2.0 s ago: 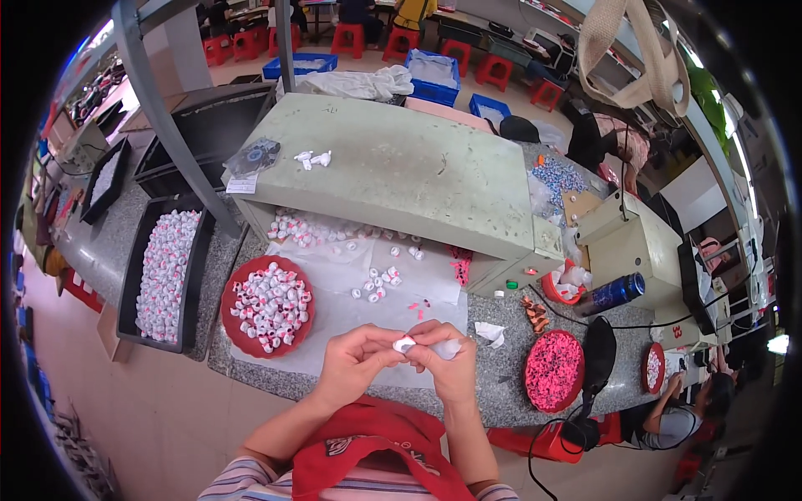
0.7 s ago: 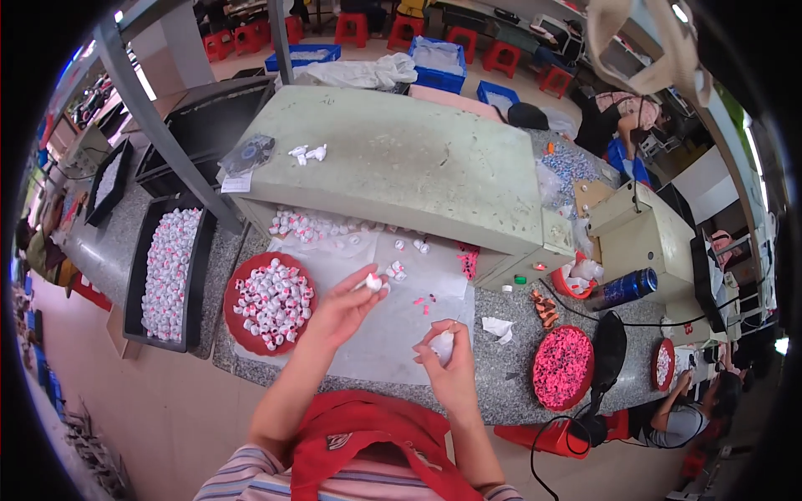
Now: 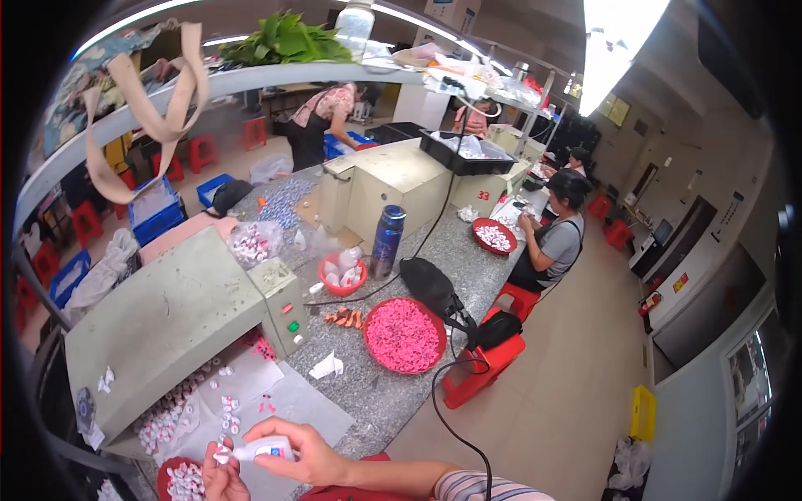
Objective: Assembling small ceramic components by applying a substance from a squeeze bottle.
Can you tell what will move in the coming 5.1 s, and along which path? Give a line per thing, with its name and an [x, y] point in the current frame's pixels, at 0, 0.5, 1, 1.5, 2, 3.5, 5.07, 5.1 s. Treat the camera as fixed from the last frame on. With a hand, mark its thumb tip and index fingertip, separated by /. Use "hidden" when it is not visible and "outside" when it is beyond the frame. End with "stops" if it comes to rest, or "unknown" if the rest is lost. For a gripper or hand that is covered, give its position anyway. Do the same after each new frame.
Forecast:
small squeeze glue bottle: [267, 450] [305, 446] [294, 462] [293, 469] [339, 359] [292, 466] [300, 487] [301, 486]
white ceramic cat head: [223, 453] [237, 444] [234, 453] [231, 457] [236, 453] [235, 469] stops
left hand: [213, 464]/[209, 439] [250, 457]/[228, 432] [247, 463]/[222, 443] [243, 465]/[218, 448] [250, 461]/[226, 444] [249, 478]/[224, 464] stops
right hand: [262, 461]/[248, 440] [290, 450]/[285, 428] [279, 469]/[273, 453] [279, 474]/[270, 460] [328, 369]/[331, 361] [286, 474]/[270, 455] [286, 488]/[275, 480] [286, 487]/[275, 479]

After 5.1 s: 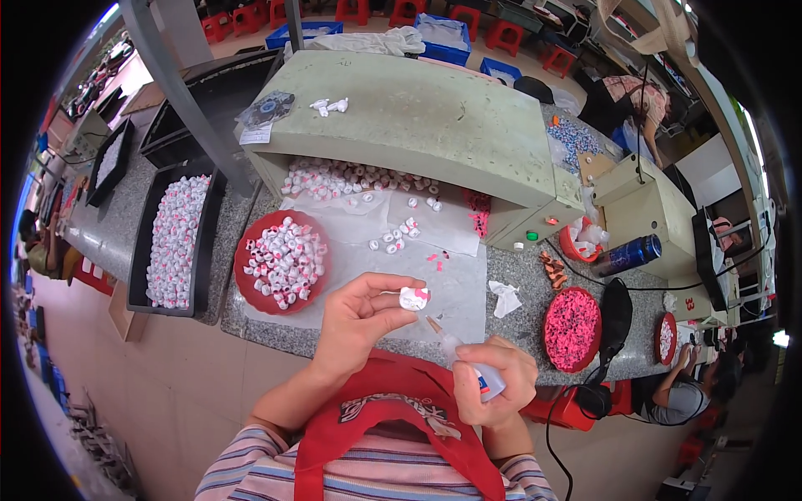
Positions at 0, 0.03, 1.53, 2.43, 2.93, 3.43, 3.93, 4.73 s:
small squeeze glue bottle: [480, 374] [480, 375] [440, 271] [466, 309] [462, 308] [457, 292] [484, 317] [471, 338]
white ceramic cat head: [414, 298] [414, 298] [396, 270] [416, 292] [417, 286] [415, 278] [434, 304] [422, 304]
left hand: [408, 315]/[407, 284] [408, 316]/[407, 285] [395, 284]/[393, 259] [408, 308]/[414, 281] [414, 294]/[419, 276] [411, 285]/[416, 267] [428, 325]/[428, 290] [411, 315]/[412, 298]
right hand: [456, 360]/[469, 348] [456, 359]/[469, 348] [436, 271]/[446, 268] [428, 300]/[436, 291] [427, 298]/[430, 283] [422, 289]/[426, 279] [442, 312]/[448, 299] [434, 320]/[441, 294]

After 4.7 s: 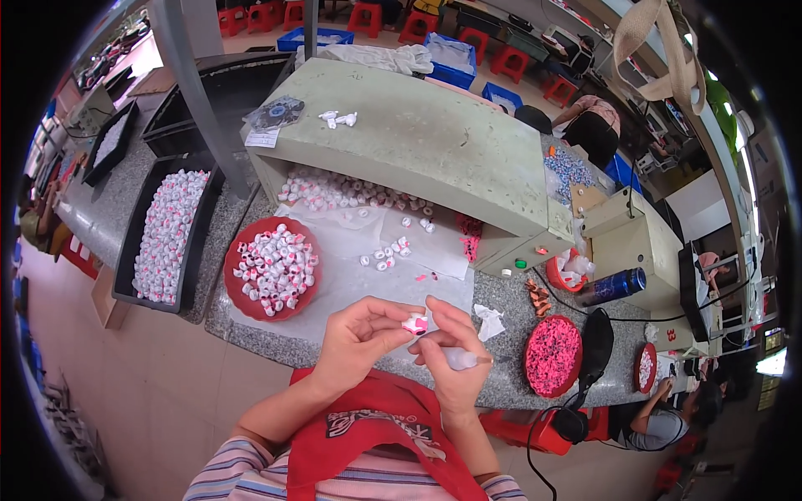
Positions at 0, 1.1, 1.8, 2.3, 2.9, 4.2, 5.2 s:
small squeeze glue bottle: [460, 358] [443, 327] [474, 333] [529, 337] [519, 343] [425, 395] [444, 425]
orange and black strip: [539, 298] [539, 298] [539, 298] [513, 287] [535, 322] [537, 307] [537, 307]
left hand: [403, 333]/[405, 316] [298, 276]/[297, 263] [479, 317]/[482, 315] [543, 309]/[543, 322] [533, 325]/[527, 338] [436, 367]/[439, 371] [452, 405]/[454, 406]
right hand: [424, 339]/[434, 315] [428, 325]/[438, 316] [470, 342]/[474, 327] [517, 285]/[523, 288] [551, 325]/[550, 317] [486, 318]/[491, 313] [469, 409]/[467, 405]

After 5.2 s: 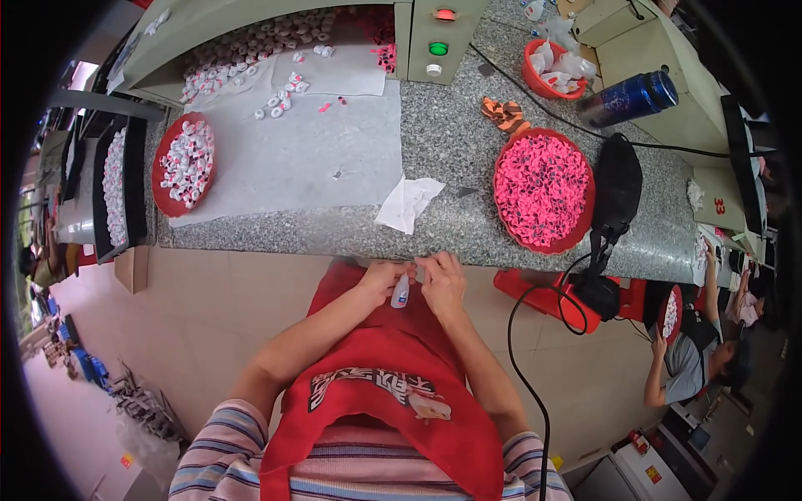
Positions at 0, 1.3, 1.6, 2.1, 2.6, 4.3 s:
thin metal blade: [415, 262] [413, 263] [413, 263] [422, 231] [415, 261] hidden
right hand: [427, 268]/[421, 262] [425, 264]/[423, 260] [421, 264]/[423, 260] [442, 240]/[438, 233] [425, 265]/[418, 253] [428, 245]/[422, 237]

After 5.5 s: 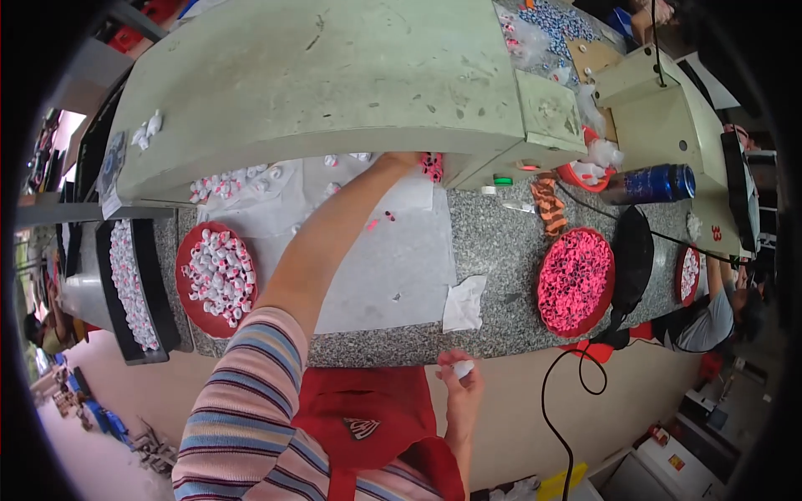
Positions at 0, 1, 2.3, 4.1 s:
small squeeze glue bottle: [462, 368] [458, 310] [437, 350] [358, 469]
left hand: [427, 137]/[426, 124] [358, 159]/[354, 147] [361, 180]/[358, 171] [276, 322]/[282, 286]
right hand: [448, 364]/[455, 350] [442, 312]/[443, 295] [421, 349]/[424, 332] [342, 489]/[320, 447]

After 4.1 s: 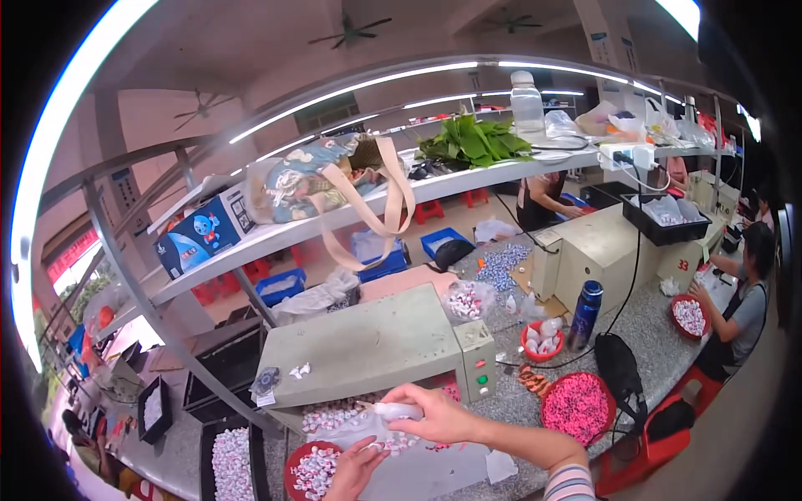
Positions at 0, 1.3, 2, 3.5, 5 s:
small squeeze glue bottle: [399, 411] [418, 427] [414, 448] stops
white ceramic cat head: hidden [360, 419] [376, 421] [377, 428] [375, 428]
left hand: [372, 449]/[375, 439] [366, 429]/[352, 412] [382, 430]/[369, 414] [380, 439]/[374, 420] [378, 439]/[372, 419]
right hand: [394, 425]/[389, 401] [411, 433]/[410, 412] [407, 449]/[406, 433] stops

